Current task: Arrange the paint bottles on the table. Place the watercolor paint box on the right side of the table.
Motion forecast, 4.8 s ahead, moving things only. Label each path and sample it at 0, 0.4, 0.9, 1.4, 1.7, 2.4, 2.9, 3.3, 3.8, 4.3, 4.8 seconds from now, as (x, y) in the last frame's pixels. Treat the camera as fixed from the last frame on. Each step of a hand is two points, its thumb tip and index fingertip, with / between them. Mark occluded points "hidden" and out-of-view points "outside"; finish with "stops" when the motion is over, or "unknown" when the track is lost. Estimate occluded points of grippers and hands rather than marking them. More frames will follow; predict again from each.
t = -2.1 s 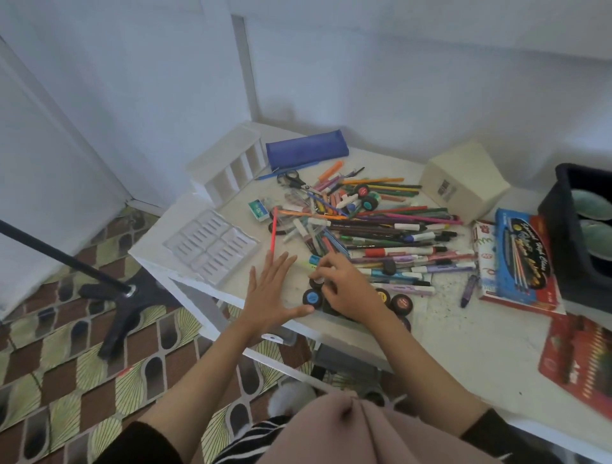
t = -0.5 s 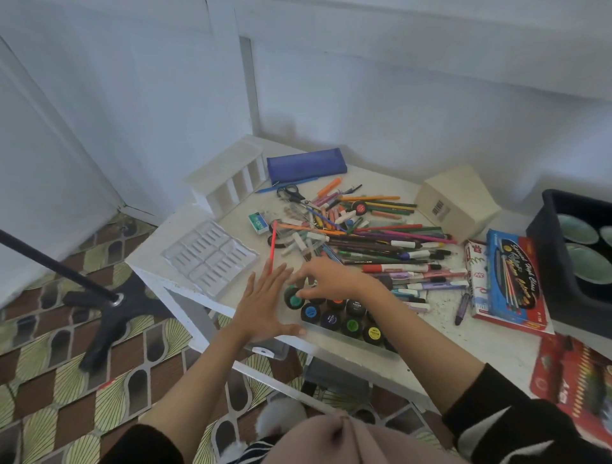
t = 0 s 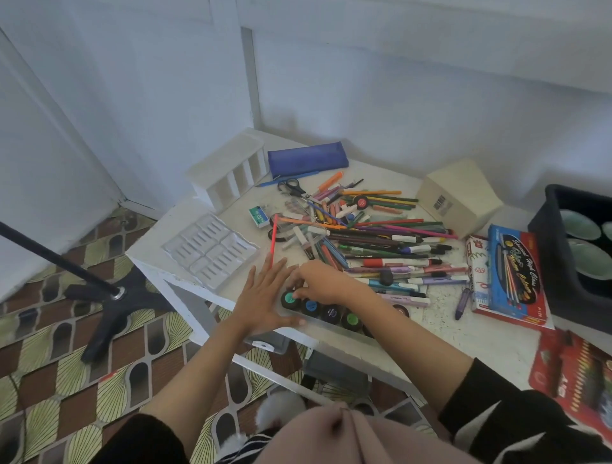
red-lidded paint bottle: (361, 203) (361, 203) (363, 202) (366, 201) (371, 208) (298, 280) stops
left hand: (308, 319)/(294, 259) (309, 317)/(294, 260) (309, 318)/(298, 263) (309, 317)/(299, 263) (308, 316)/(298, 263) (307, 317)/(296, 261) (306, 318)/(294, 259) (350, 295)/(359, 279) (531, 389)/(544, 383) outside outside
right hand: (292, 294)/(287, 289) (292, 294)/(287, 287) (369, 209)/(358, 199) (366, 206)/(360, 200) (366, 212)/(365, 202) (291, 287)/(288, 272) (321, 265)/(318, 268) (453, 318)/(438, 315) outside outside outside

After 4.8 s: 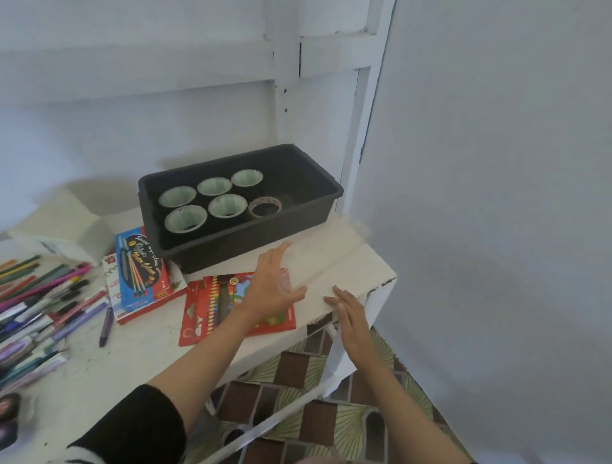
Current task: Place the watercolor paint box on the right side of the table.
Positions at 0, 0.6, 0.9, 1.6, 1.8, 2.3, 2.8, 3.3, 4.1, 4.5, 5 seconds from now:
teal-lidded paint bottle: outside outside outside outside hidden hidden hidden hidden hidden outside (192, 272)
red-lidded paint bottle: outside outside outside outside outside outside outside outside outside outside (202, 256)
clear paint box with bottles: (10, 419) (10, 419) (10, 419) (10, 419) (10, 419) (10, 419) (10, 419) (10, 419) outside outside (239, 288)
clear paint box lid: (323, 253) (214, 301) (31, 388) outside outside outside outside outside outside outside (234, 280)
left hand: (308, 285)/(291, 241) (170, 352)/(146, 283) outside outside outside outside outside outside outside outside (162, 337)/(170, 317)
right hand: (338, 301)/(322, 298) (262, 261)/(263, 246) (95, 336)/(104, 312) outside/(25, 384) outside/(41, 381) outside/(21, 414) outside/(17, 420) outside/(17, 420) outside outside (238, 315)/(260, 274)

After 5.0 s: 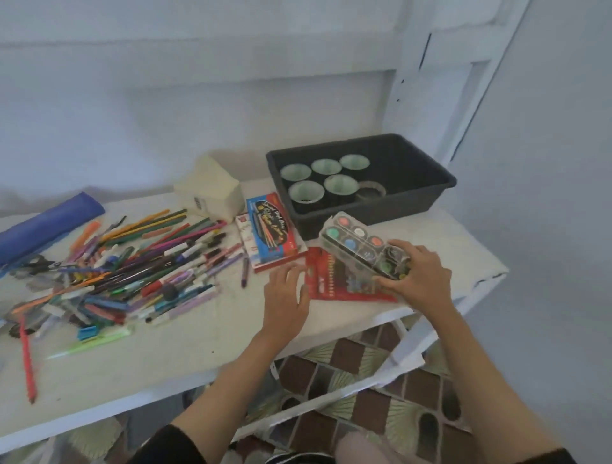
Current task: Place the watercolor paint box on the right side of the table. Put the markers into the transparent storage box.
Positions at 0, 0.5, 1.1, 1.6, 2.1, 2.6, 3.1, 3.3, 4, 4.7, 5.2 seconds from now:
teal-lidded paint bottle: (333, 233) (433, 218) (438, 214) hidden hidden hidden hidden hidden hidden hidden hidden
red-lidded paint bottle: (343, 221) (447, 213) (450, 208) hidden hidden hidden hidden hidden hidden hidden hidden
clear paint box with bottles: (363, 255) (455, 237) (458, 236) (458, 236) hidden hidden hidden hidden hidden hidden hidden
clear paint box lid: (364, 247) (455, 233) (458, 232) (458, 232) hidden hidden hidden hidden hidden hidden hidden
transparent ridged storage tray: hidden hidden hidden hidden hidden hidden hidden outside outside (51, 367) (89, 362)
left hand: (304, 284)/(305, 270) (359, 279)/(355, 266) (356, 276)/(352, 273) (229, 302)/(242, 297) (56, 349)/(53, 328) (50, 320)/(50, 320) (43, 320)/(43, 308) outside (19, 262)/(2, 232) (89, 349)/(98, 339) (107, 367)/(116, 360)
right hand: (370, 277)/(389, 244) (451, 255)/(475, 241) (440, 257)/(438, 243) (301, 289)/(288, 283) (156, 328)/(139, 316) (142, 318)/(143, 308) (142, 321)/(143, 309) (154, 317)/(138, 310) (70, 233)/(63, 217) (176, 313)/(176, 309) (195, 318)/(195, 314)

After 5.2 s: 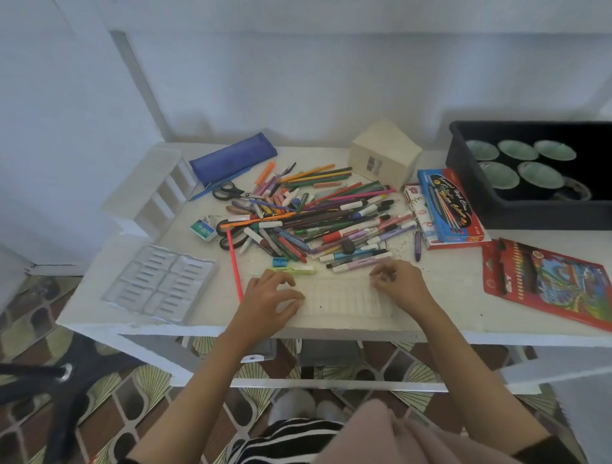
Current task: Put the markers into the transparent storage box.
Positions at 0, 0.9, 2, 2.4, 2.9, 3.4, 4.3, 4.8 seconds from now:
transparent ridged storage tray: (342, 297) (303, 293) (298, 304) stops
white marker with brown tip: hidden hidden (275, 271) (269, 298) stops
white marker with green tip: hidden hidden hidden hidden hidden hidden (286, 286) (275, 295)
left hand: (302, 299)/(303, 294) (282, 312)/(268, 264) (278, 317)/(261, 275) stops
right hand: (372, 278)/(371, 274) (328, 264)/(323, 260) (276, 262)/(273, 252) (264, 293)/(264, 278) (267, 257)/(269, 252) (277, 227)/(272, 216) (289, 281)/(287, 278) (274, 310)/(279, 300)

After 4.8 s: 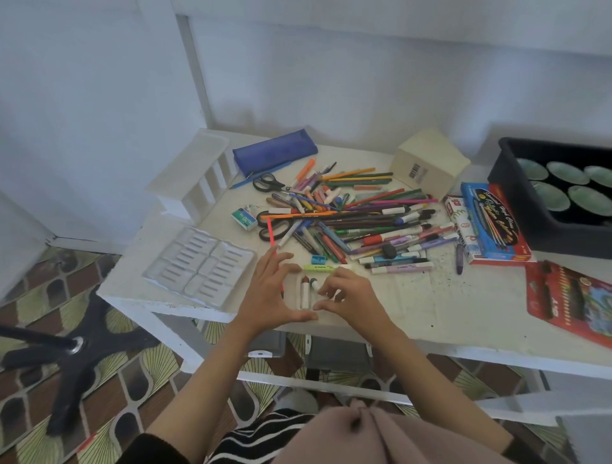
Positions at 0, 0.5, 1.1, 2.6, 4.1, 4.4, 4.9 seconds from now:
white marker with blue tip: (407, 218) (407, 218) (407, 218) (327, 283) (326, 290) stops
right hand: (314, 306)/(320, 297) (313, 301)/(313, 288) (336, 261)/(337, 264) (334, 289)/(328, 282) (338, 282)/(329, 277) (330, 299)/(319, 294) (363, 244)/(355, 236)

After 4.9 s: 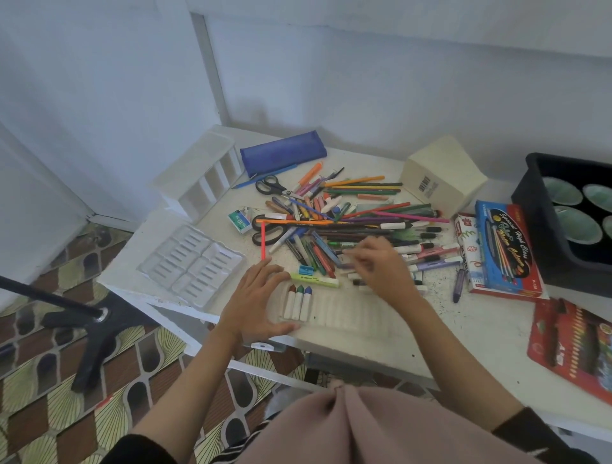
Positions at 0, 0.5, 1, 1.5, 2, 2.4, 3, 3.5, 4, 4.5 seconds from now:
white marker with dark tip: (395, 226) (393, 225) (317, 306) stops
right hand: (351, 261)/(345, 251) (400, 227)/(398, 221) (324, 300)/(315, 297) (319, 309)/(311, 302) (319, 318)/(311, 311) (319, 314)/(315, 307) (357, 251)/(358, 249) (433, 213)/(431, 215) (431, 228)/(426, 226) (431, 233)/(431, 223)

